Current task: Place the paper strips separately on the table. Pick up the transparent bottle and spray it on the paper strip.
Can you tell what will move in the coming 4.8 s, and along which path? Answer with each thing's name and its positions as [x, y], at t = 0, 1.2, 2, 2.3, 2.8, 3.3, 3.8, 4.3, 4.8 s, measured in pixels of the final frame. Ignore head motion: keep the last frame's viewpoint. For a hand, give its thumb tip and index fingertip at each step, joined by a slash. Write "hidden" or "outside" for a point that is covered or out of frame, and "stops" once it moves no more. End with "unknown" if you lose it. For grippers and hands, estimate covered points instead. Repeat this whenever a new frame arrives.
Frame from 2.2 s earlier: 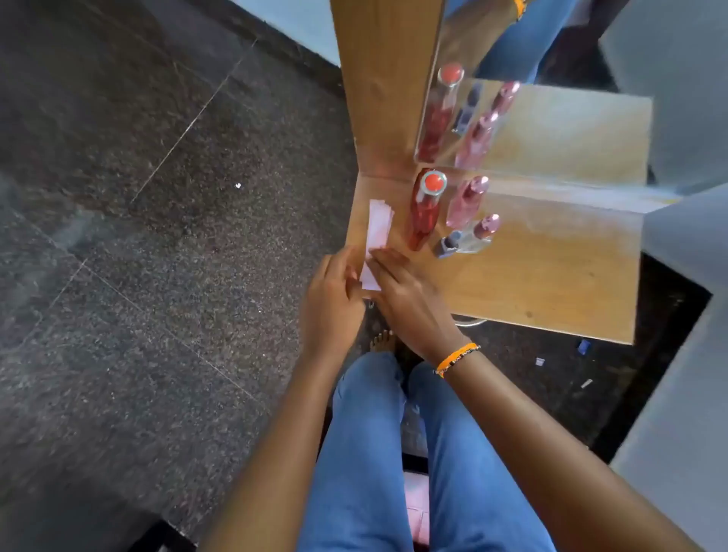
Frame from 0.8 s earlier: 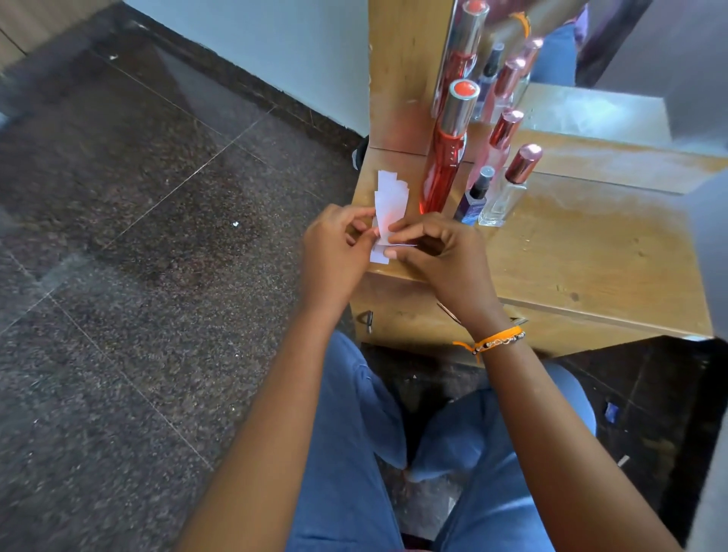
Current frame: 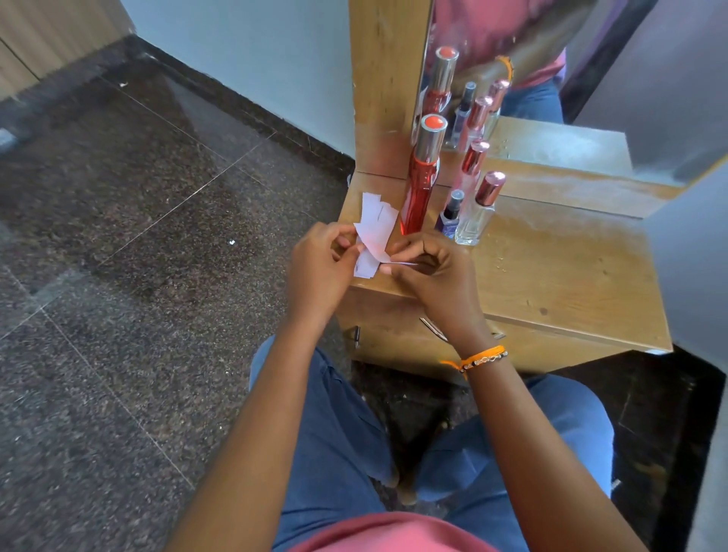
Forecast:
white paper strip: [377, 247] [509, 266] [536, 295] [536, 295] [536, 295] [536, 295] [536, 295] [545, 277] [565, 298]
transparent perfume bottle: [475, 219] [475, 219] [506, 248] [495, 260] [507, 267] [520, 263] [578, 270] [579, 278] [591, 292]
rose-gold bottle cap: [489, 189] [489, 189] [523, 207] [526, 231] [619, 242] [615, 282] stops
left hand: [360, 245]/[360, 228] [475, 267]/[479, 261] [518, 237]/[510, 219] [518, 254]/[518, 236] [524, 258]/[522, 241] [530, 258]/[528, 241] [504, 251]/[522, 215] [519, 240]/[516, 225] [537, 258]/[541, 254]
right hand: [382, 270]/[393, 264] [512, 264]/[514, 252] [502, 252]/[533, 217] [568, 226]/[561, 197] [607, 240]/[650, 199] [591, 269]/[630, 224] [547, 288]/[624, 218] [553, 292]/[623, 217] [567, 295]/[616, 225]

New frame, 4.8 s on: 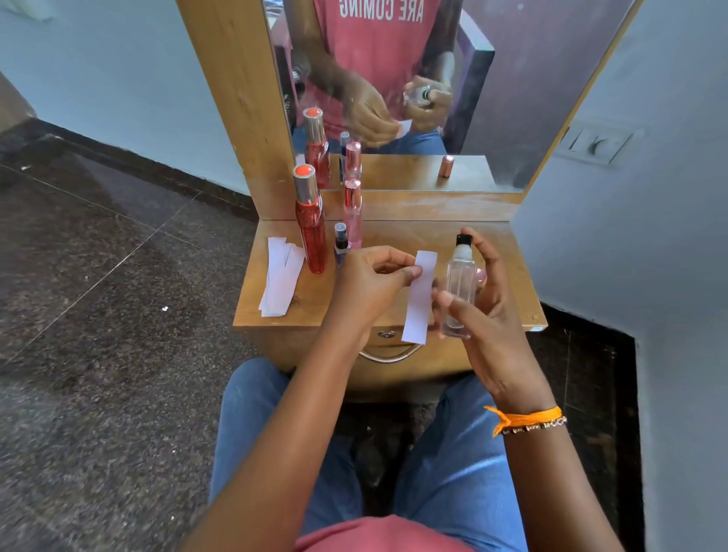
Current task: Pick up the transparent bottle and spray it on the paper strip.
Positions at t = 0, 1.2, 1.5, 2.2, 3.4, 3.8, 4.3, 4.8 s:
white paper strip: [420, 297] [402, 304] [409, 302] [412, 289] [404, 292] stops
transparent perfume bottle: [460, 288] [438, 289] [456, 288] [463, 290] [430, 290] [427, 294] [419, 280] [415, 235]
rose-gold bottle cap: [480, 277] [480, 277] [480, 277] [480, 277] [476, 258] [441, 253] [428, 242] [422, 207]
left hand: [418, 268]/[419, 264] [405, 272]/[405, 263] [408, 271]/[406, 261] [410, 287]/[406, 261] [422, 276]/[433, 268] [420, 277]/[432, 265] [411, 271]/[419, 247] [381, 280]/[400, 265]
right hand: [436, 294]/[462, 230] [432, 306]/[423, 250] [444, 304]/[445, 248] [447, 304]/[455, 249] [465, 263]/[472, 242] [442, 257]/[436, 231] [423, 294]/[423, 264] [417, 249]/[416, 229]

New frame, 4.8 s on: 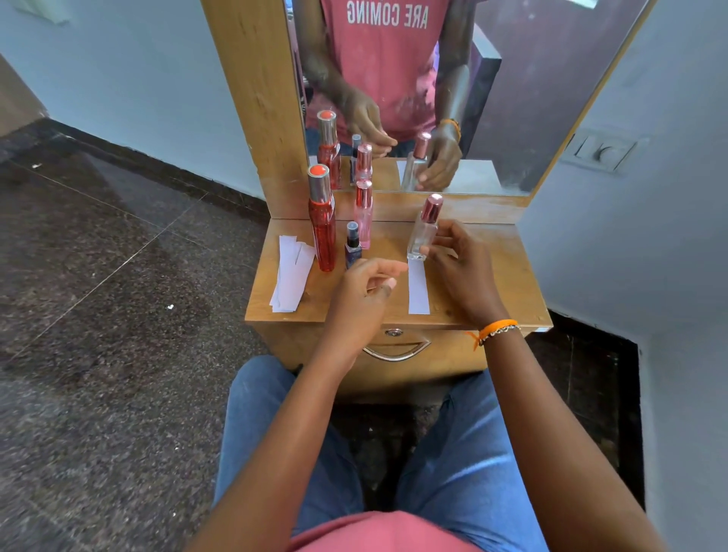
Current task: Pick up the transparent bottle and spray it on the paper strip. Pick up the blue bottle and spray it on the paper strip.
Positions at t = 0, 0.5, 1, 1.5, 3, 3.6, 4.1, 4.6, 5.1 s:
white paper strip: hidden hidden [287, 282] [291, 279] hidden [384, 313] stops
small blue spray bottle: [353, 250] [353, 250] [353, 250] [353, 250] [352, 254] [367, 282] [389, 277] [383, 292] [403, 286]
small clear plastic cap: [353, 230] [353, 230] [353, 230] [353, 230] [352, 230] [360, 247] [400, 264] hidden hidden
left hand: [391, 278]/[409, 264] [355, 282]/[377, 277] [269, 298]/[292, 270] [273, 270]/[288, 258] [344, 284]/[355, 283] [363, 264]/[377, 253] [402, 272]/[408, 280] [393, 268]/[413, 269] [401, 272]/[410, 254]
right hand: [425, 249]/[424, 230] [426, 246]/[426, 239] [292, 316]/[291, 296] [312, 280]/[312, 277] [353, 261]/[360, 241] [374, 288]/[371, 268] [397, 257]/[395, 255] [444, 275]/[437, 250] [431, 270]/[425, 245]

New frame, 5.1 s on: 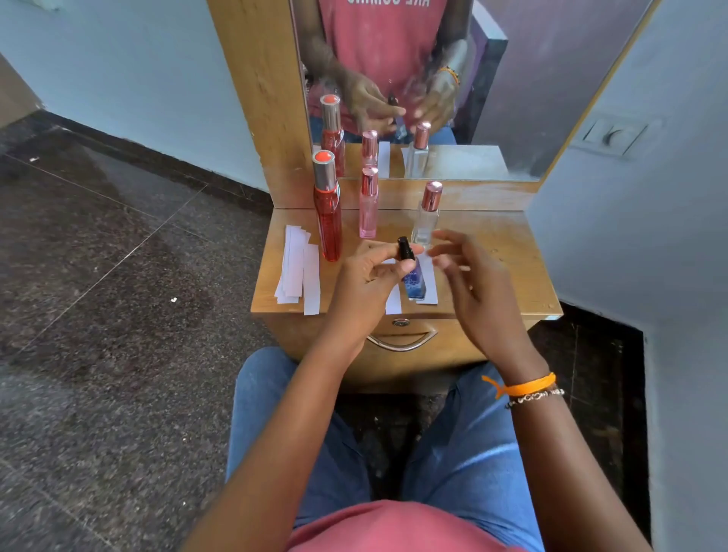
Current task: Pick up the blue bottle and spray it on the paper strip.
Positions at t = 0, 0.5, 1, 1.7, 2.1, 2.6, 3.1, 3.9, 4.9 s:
white paper strip: [394, 296] [394, 272] [399, 284] [405, 283] [408, 294] [415, 302] stops
small blue spray bottle: [412, 275] [428, 276] [437, 275] [448, 285] [449, 280] [439, 269] [439, 270] [449, 264] [420, 260]
left hand: [409, 261]/[419, 243] [392, 270]/[380, 226] [400, 271]/[382, 231] [403, 259]/[406, 249] [407, 269]/[415, 251] [419, 278]/[419, 254] [421, 285]/[419, 259] stops
right hand: [440, 259]/[433, 233] [425, 282]/[430, 237] [436, 272]/[436, 226] [444, 263]/[421, 229] [437, 277]/[432, 239] [441, 265]/[417, 241] [441, 265]/[418, 244] [437, 257]/[431, 239] [423, 244]/[412, 251]

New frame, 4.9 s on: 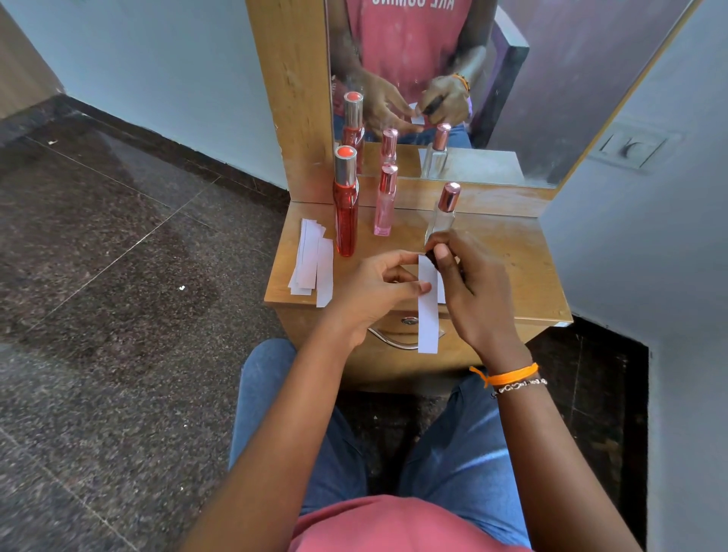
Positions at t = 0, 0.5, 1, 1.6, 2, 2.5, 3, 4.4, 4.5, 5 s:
white paper strip: [428, 304] [427, 305] [409, 293] [411, 275] [414, 269] [399, 271] stops
small blue spray bottle: [437, 258] [435, 261] [453, 255] [452, 260] [457, 275] [462, 282] [430, 269] [423, 278] [419, 272] [416, 225]
small clear plastic cap: hidden hidden hidden hidden hidden hidden hidden [430, 246] [435, 249] [421, 201]
left hand: [432, 283]/[434, 258] [432, 286]/[435, 261] [413, 273]/[405, 247] [416, 281]/[404, 251] [414, 261]/[412, 240] [464, 284]/[467, 267] [432, 266]/[447, 249] [425, 271]/[438, 262] [428, 271]/[438, 263] [402, 266]/[406, 243]
right hand: [440, 244]/[427, 250] [442, 246]/[431, 252] [459, 244]/[444, 245] [458, 250]/[442, 248] [466, 246]/[467, 236] [479, 247]/[473, 254] [468, 281]/[456, 269] [407, 311]/[425, 234] [423, 277]/[427, 234] [423, 207]/[417, 199]

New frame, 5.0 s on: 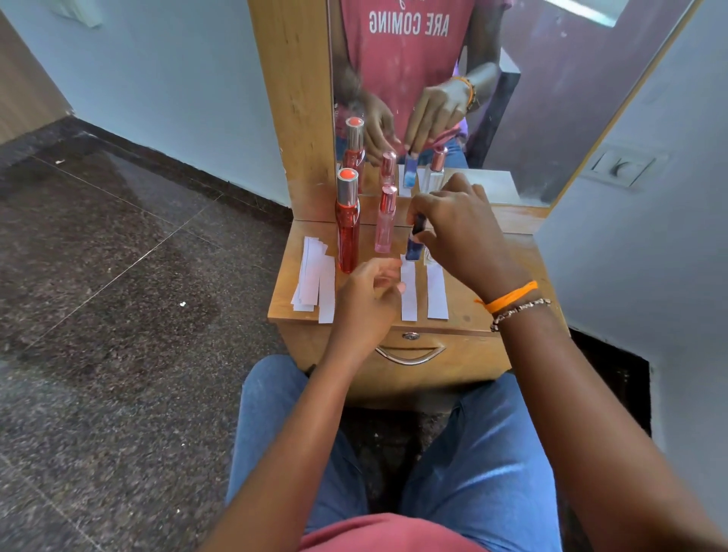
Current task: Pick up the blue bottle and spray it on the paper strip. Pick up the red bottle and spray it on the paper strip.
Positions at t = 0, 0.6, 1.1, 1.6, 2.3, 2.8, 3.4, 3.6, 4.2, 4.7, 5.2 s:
white paper strip: [326, 289] [326, 289] [326, 289] [331, 283] [335, 302] [360, 298] [386, 271] stops
red perfume bottle: [347, 236] [347, 236] [347, 236] [347, 236] [347, 221] [397, 230] [408, 280] [412, 286] [426, 277] [443, 331] [419, 304]
silver cap with red top: [347, 187] [347, 187] [347, 187] [347, 187] [349, 186] [415, 186] [431, 232] [430, 229] [463, 243] [484, 251] [473, 274]
left hand: [402, 282]/[405, 260] [397, 288]/[406, 267] [290, 294]/[313, 272] [324, 271]/[339, 282] [340, 293]/[344, 284] [363, 295]/[368, 283] [408, 262]/[409, 248] [421, 267]/[412, 251] [446, 273]/[426, 247] [449, 302]/[456, 289] [421, 285]/[425, 266]
right hand: [421, 226]/[415, 218] [416, 229]/[408, 204] [327, 336]/[327, 303] [343, 288]/[344, 289] [330, 225]/[357, 219] [387, 234]/[411, 232] [402, 288]/[424, 256] [427, 261]/[444, 228] [477, 178]/[473, 204] [510, 180]/[502, 180] [464, 280]/[476, 236]

